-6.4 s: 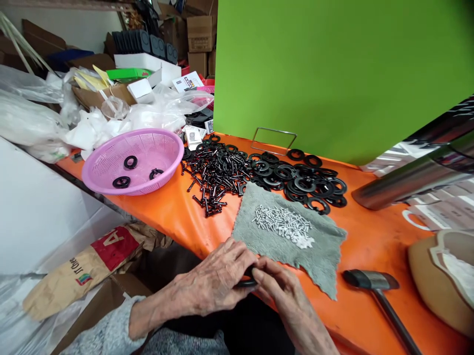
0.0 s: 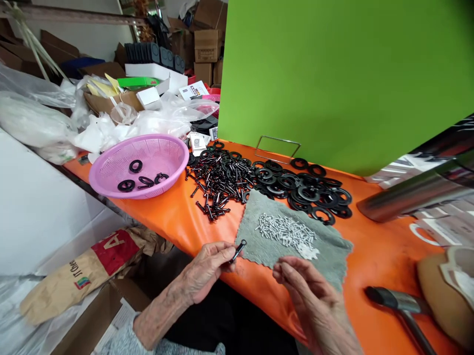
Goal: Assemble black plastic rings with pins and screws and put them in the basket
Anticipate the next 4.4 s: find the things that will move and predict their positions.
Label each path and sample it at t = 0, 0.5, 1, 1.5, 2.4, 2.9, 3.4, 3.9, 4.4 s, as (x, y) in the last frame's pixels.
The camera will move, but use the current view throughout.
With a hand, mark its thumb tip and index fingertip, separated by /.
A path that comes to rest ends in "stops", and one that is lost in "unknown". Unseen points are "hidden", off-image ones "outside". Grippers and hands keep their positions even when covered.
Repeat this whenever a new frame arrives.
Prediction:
black pin with eyelet: (238, 250) (253, 271) (255, 276) (253, 280) (220, 231) (219, 229) (222, 233) (238, 249) (251, 263)
small white plastic insert: (279, 263) (287, 281) (290, 285) (290, 291) hidden hidden hidden hidden hidden
left hand: (241, 249)/(242, 258) (258, 266)/(255, 277) (260, 270)/(255, 282) (259, 277)/(255, 286) (221, 232)/(222, 232) (215, 229)/(221, 231) (225, 232)/(223, 235) (243, 247)/(239, 254) (256, 259)/(251, 269)
right hand: (284, 265)/(281, 263) (293, 279)/(290, 280) (295, 282)/(293, 287) (295, 287)/(287, 291) unknown

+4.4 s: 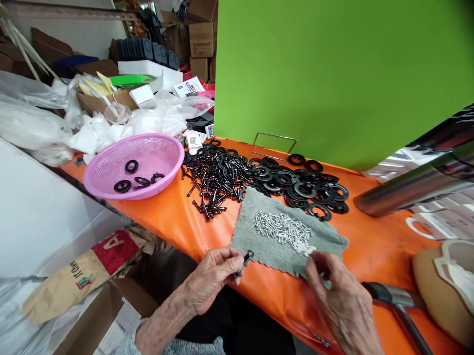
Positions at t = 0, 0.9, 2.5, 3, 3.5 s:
black pin with eyelet: (244, 261) (256, 284) hidden hidden hidden
black plastic ring: hidden hidden hidden (261, 230) (255, 272)
small white plastic insert: (308, 255) (260, 285) hidden hidden hidden
left hand: (249, 258)/(245, 267) (262, 287)/(253, 294) (273, 194)/(279, 187) (264, 235)/(264, 234) (255, 283)/(259, 261)
right hand: (307, 262)/(308, 261) (262, 289)/(264, 292) (300, 217)/(297, 216) unknown

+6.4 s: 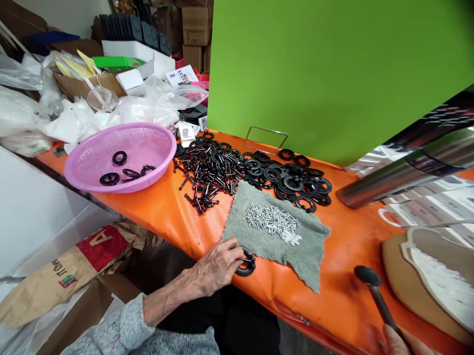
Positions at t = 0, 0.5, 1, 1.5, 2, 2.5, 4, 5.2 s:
black pin with eyelet: (244, 259) (254, 269) (248, 284) (239, 293) (230, 292) (232, 307) (229, 289) (216, 259)
black plastic ring: (245, 263) (261, 275) (257, 293) (245, 302) (237, 301) (238, 318) (235, 302) (225, 268)
left hand: (241, 259)/(243, 269) (258, 276)/(260, 275) (244, 287)/(253, 293) (236, 295)/(245, 303) (229, 294)/(237, 297) (228, 307)/(234, 313) (232, 289)/(230, 295) (225, 256)/(222, 264)

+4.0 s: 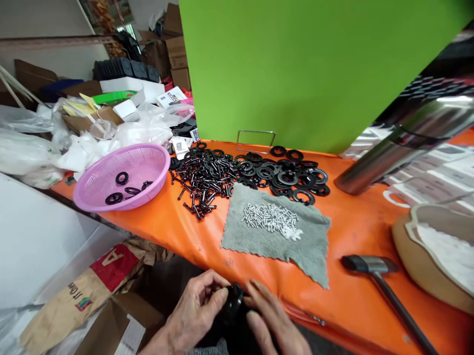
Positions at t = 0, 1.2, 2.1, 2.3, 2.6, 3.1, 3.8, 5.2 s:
black pin with eyelet: (230, 292) (213, 263) (223, 266) (223, 272) (224, 277) (213, 263) (213, 252) (217, 274)
black plastic ring: (236, 305) (222, 271) (232, 275) (231, 282) (230, 289) (217, 273) (216, 264) (222, 289)
left hand: (230, 291)/(232, 300) (221, 258)/(220, 268) (225, 266)/(232, 273) (222, 273)/(228, 282) (220, 280)/(231, 289) (215, 264)/(218, 270) (217, 248)/(218, 256) (219, 275)/(221, 282)

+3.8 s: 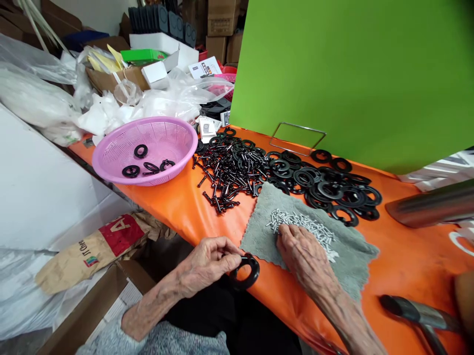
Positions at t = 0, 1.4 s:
black pin with eyelet: (241, 257) (238, 279)
black plastic ring: (245, 272) (243, 297)
left hand: (253, 258)/(243, 261) (241, 281)/(242, 288)
right hand: (284, 237)/(278, 243) (256, 299)/(254, 301)

